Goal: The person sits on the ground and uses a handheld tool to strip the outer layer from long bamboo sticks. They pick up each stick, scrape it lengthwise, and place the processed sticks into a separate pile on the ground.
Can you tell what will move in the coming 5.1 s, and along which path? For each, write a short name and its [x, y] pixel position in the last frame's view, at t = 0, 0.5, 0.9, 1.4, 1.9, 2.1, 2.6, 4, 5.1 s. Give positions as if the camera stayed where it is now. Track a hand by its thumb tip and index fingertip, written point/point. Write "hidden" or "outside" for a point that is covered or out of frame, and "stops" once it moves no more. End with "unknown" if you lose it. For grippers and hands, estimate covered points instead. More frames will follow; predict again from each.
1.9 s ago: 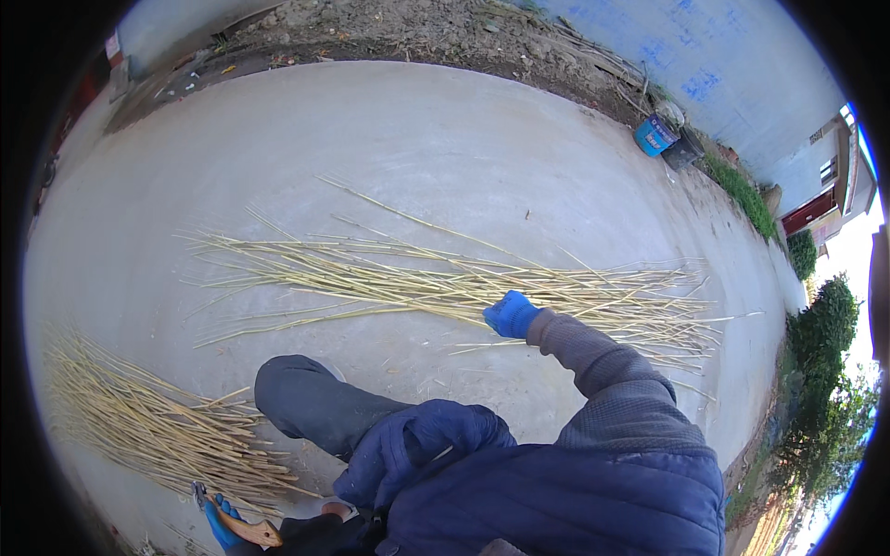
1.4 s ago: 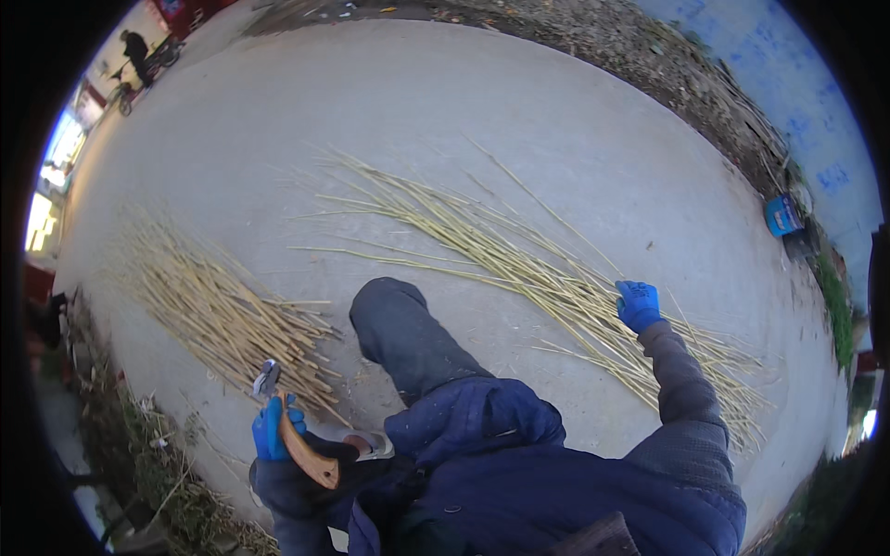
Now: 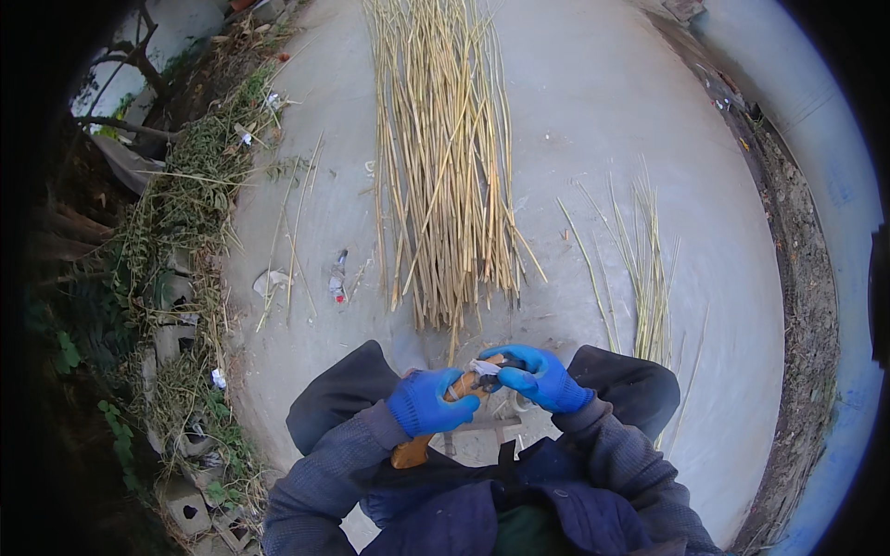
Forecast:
wooden-handled stripping tool: [451, 398] [362, 342] [378, 344] [376, 338] [456, 442] [467, 469] [447, 476] [532, 299] [595, 393]
long thin bamboo stick: hidden hidden hidden [510, 140] [575, 212] [567, 227] [533, 263] [603, 308] [642, 312]
left hand: [473, 405]/[466, 390] [368, 353]/[372, 335] [387, 365]/[380, 342] [388, 345]/[391, 339] [482, 423]/[485, 420] [502, 458]/[497, 454] [483, 457]/[478, 457] [561, 266]/[554, 264] [623, 353]/[614, 350]
right hand: [500, 372]/[483, 356] [435, 312]/[442, 298] [411, 279]/[421, 268] [520, 249]/[516, 245] [577, 326]/[554, 328] [557, 346]/[533, 347] [498, 393]/[497, 400] [613, 474]/[598, 474] [638, 411]/[623, 415]

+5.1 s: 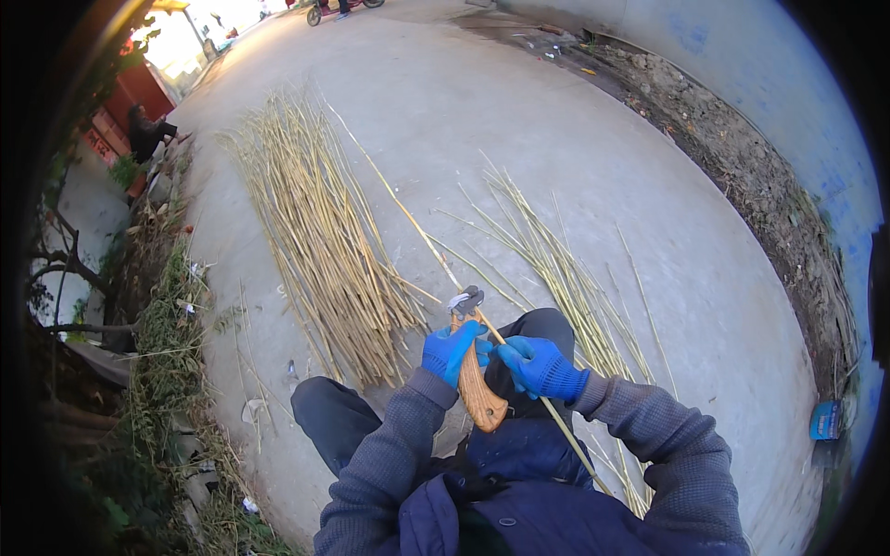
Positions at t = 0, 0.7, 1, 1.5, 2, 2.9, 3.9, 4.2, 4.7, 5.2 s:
wooden-handled stripping tool: [470, 363] [446, 338] [452, 367] [468, 354] [485, 382] [436, 329] [244, 271] [202, 279] [254, 304] [321, 331]
long thin bamboo stick: [452, 278] [457, 284] [454, 286] [484, 262] [490, 280] [498, 340] [521, 396] [578, 386] [648, 402] hidden
left hand: [466, 318]/[471, 320] [446, 296]/[450, 296] [461, 326]/[467, 329] [493, 319]/[493, 324] [487, 340]/[492, 339] [430, 288]/[434, 287] [233, 242]/[236, 239] [187, 255]/[192, 252] unknown
right hand: [507, 355]/[504, 367] [523, 367]/[511, 363] [521, 370]/[509, 378] [551, 368]/[534, 377] [557, 397]/[540, 407] [542, 408]/[535, 400] [617, 473]/[615, 465] [641, 463]/[640, 454] [638, 410]/[638, 410] [623, 420]/[621, 421]

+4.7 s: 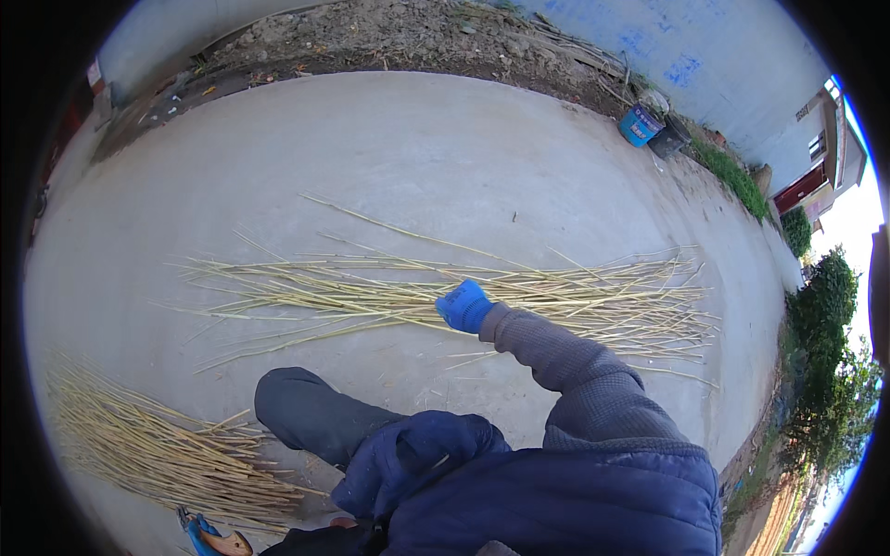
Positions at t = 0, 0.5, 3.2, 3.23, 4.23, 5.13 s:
wooden-handled stripping tool: outside [222, 532] outside outside outside outside
long thin bamboo stick: hidden hidden [149, 495] [147, 499] [159, 523] [142, 521]
right hand: [447, 311]/[447, 310] [455, 320]/[456, 322] [194, 502]/[203, 506] [192, 506]/[201, 510] [214, 545]/[214, 540] unknown

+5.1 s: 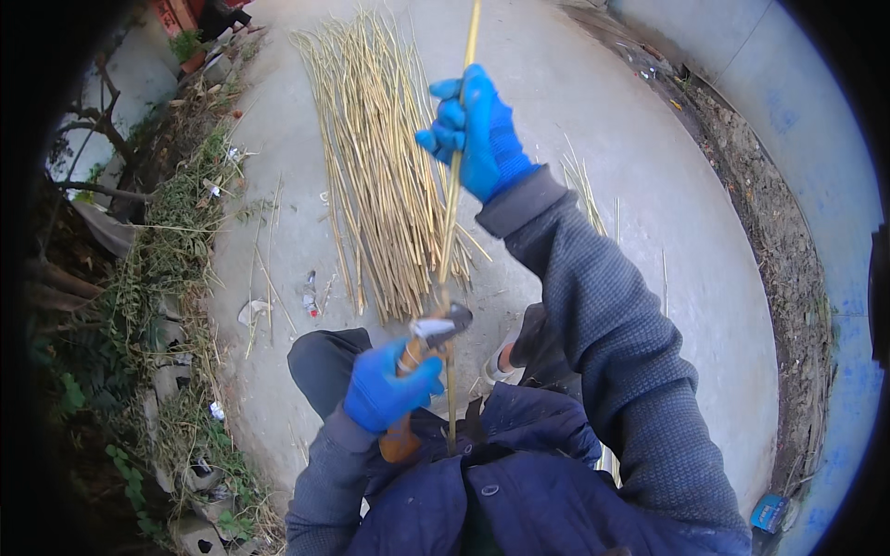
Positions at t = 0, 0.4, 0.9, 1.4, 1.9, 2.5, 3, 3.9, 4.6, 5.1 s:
wooden-handled stripping tool: [413, 364] [413, 231] [443, 206] [363, 169] [533, 287] [563, 295] [536, 280] [451, 207] [482, 221] [555, 317]
long thin bamboo stick: [458, 160] [457, 84] [453, 88] [426, 176] [539, 172] [586, 209] [567, 201] [528, 287] [551, 306] [594, 300]
left hand: [436, 360]/[434, 359] [442, 223]/[437, 216] [462, 158]/[465, 163] [367, 115]/[374, 118] [556, 238]/[549, 241] [586, 259]/[581, 264] [563, 248]/[558, 254] [465, 167]/[463, 172] [494, 178]/[494, 183] [579, 285]/[575, 285]
right hand: [469, 62]/[433, 90] [458, 43]/[432, 82] [490, 207]/[493, 180] [607, 416]/[610, 398] [585, 311]/[578, 300] [624, 417]/[617, 408] [621, 446]/[609, 441] [594, 453]/[594, 448] [591, 422]/[594, 414] [604, 350]/[601, 335]

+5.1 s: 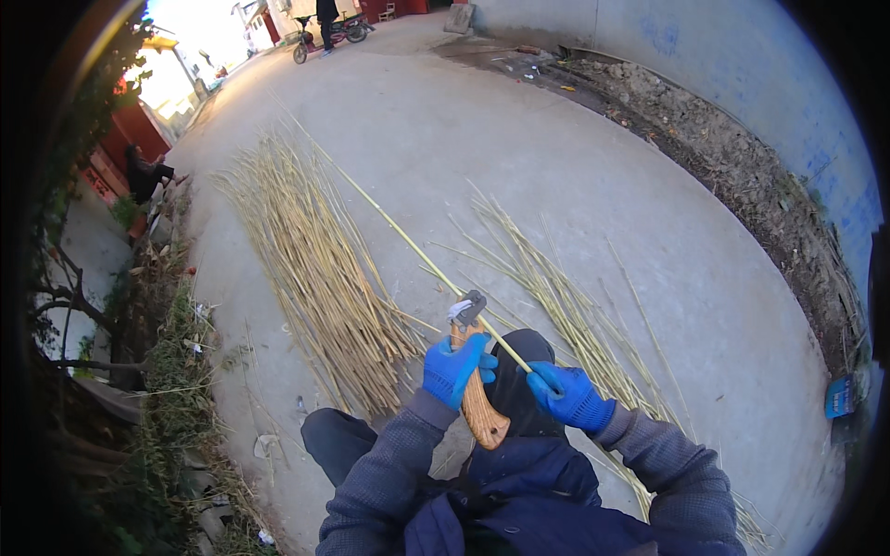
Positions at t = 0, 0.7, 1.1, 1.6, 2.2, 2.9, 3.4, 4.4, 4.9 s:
wooden-handled stripping tool: [471, 375] [455, 364] [351, 318] [201, 322] [317, 365] [324, 379] [327, 403] [316, 397] [315, 407]
long thin bamboo stick: [503, 343] [510, 364] [505, 410] [565, 403] [630, 400] [618, 422] hidden hidden hidden
long thin bamboo stick: hidden hidden hidden hidden hidden hidden hidden [354, 266] [330, 253]
left hand: [478, 339]/[482, 338] [459, 323]/[463, 324] [341, 280]/[346, 279] [183, 298]/[187, 296] [324, 329]/[318, 334] [330, 342]/[330, 345] [318, 368]/[329, 368] [314, 389]/[328, 392] [307, 386]/[321, 386]
right hand: [532, 385]/[526, 371] [533, 403]/[525, 387] [553, 459]/[546, 454] [621, 477]/[622, 473] [610, 387]/[612, 391] [572, 379]/[571, 380] [587, 352]/[594, 347] [402, 351]/[410, 341] [379, 316]/[387, 325]

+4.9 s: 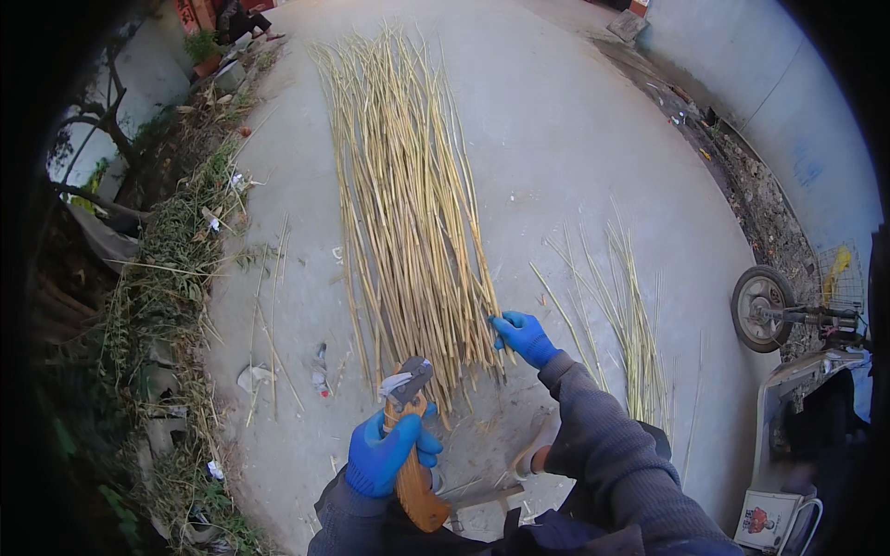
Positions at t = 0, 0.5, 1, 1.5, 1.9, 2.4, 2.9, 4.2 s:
wooden-handled stripping tool: [409, 448] [387, 441] [388, 452] outside outside outside outside outside
long thin bamboo stick: [466, 208] [456, 255] [468, 269] [439, 350] [402, 356] [362, 354] [349, 295] [630, 437]
left hand: [411, 419]/[421, 412] [383, 400]/[398, 393] [392, 413]/[402, 408] outside outside outside outside outside
right hand: [495, 320]/[496, 333] [498, 405]/[490, 387] [502, 356]/[476, 362] [460, 410]/[431, 417] [417, 421]/[392, 420] [381, 440]/[367, 445] [406, 479]/[386, 477] [612, 464]/[542, 496]

